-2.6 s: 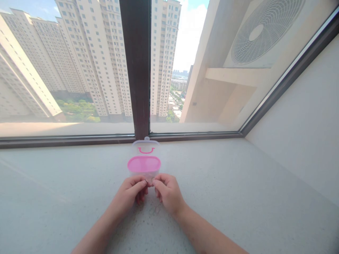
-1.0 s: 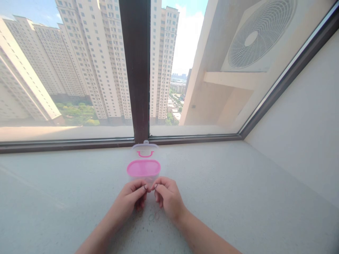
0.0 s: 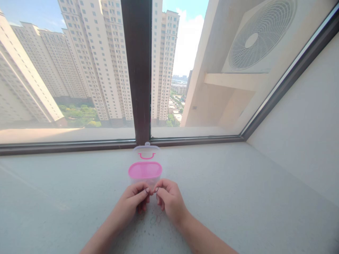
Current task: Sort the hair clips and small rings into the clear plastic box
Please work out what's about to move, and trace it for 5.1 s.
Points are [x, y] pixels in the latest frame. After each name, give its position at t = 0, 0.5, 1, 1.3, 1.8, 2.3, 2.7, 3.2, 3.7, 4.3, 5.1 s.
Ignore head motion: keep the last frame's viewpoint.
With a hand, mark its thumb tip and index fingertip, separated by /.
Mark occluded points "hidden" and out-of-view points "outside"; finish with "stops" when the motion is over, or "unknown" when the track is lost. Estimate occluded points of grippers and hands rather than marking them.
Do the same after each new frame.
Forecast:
left hand: [153, 189]/[151, 198] [153, 190]/[151, 198] [153, 190]/[151, 198] [154, 190]/[151, 199] [154, 190]/[152, 200] [154, 191]/[152, 200] [154, 194]/[152, 199] [153, 196]/[150, 199] [153, 195]/[148, 199] [153, 195]/[148, 198] [154, 192]/[147, 197]

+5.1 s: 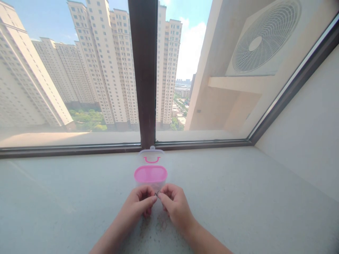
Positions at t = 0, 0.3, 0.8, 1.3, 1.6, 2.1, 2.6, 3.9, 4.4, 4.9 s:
clear plastic box with pink tray: [151, 175] [151, 175] [151, 175] [151, 175] [151, 175] [151, 175] [151, 175] [151, 175] [154, 178] [161, 181]
small black elastic ring: [157, 195] [156, 193] [157, 193] [156, 193] [156, 193] [156, 193] [156, 193] [164, 185] [172, 179] [172, 178]
left hand: [159, 197]/[152, 202] [158, 195]/[153, 200] [159, 195]/[154, 200] [159, 194]/[153, 198] [158, 194]/[152, 198] [158, 193]/[153, 199] [157, 194]/[153, 199] [144, 183]/[137, 171] [147, 186]/[146, 174] [151, 193]/[154, 180]
right hand: [159, 194]/[161, 200] [159, 193]/[161, 200] [159, 193]/[160, 201] [157, 196]/[159, 203] [158, 196]/[159, 202] [158, 193]/[153, 198] [158, 192]/[155, 196] [164, 187]/[164, 191] [174, 181]/[172, 182] [175, 180]/[173, 182]

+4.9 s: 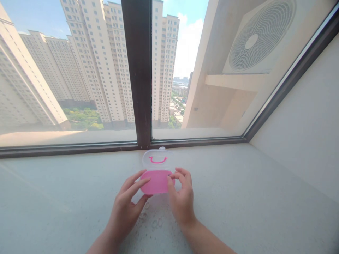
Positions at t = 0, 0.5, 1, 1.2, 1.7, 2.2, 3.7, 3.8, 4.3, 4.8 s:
clear plastic box with pink tray: [157, 179] [158, 180] [154, 176] [151, 176] [148, 175] stops
small black elastic ring: [168, 176] [169, 177] [157, 167] stops
small dark elastic ring: [145, 217] [145, 217] [145, 217] [145, 217] [145, 217] [146, 216] [150, 201] stops
left hand: [147, 191]/[151, 178] [149, 193]/[152, 180] [146, 187]/[145, 175] [144, 185]/[142, 173] [142, 182]/[139, 171] [137, 182]/[128, 172] [140, 219]/[142, 222] [140, 219]/[141, 222] [141, 216]/[146, 218] [138, 228]/[141, 228]
right hand: [171, 178]/[170, 179] [171, 177]/[170, 179] [173, 180]/[171, 178] [163, 193]/[162, 192] [149, 221]/[145, 214] [149, 215]/[146, 217] [154, 201]/[150, 203] [154, 201]/[150, 203] [154, 198]/[149, 197] [153, 199]/[148, 198]

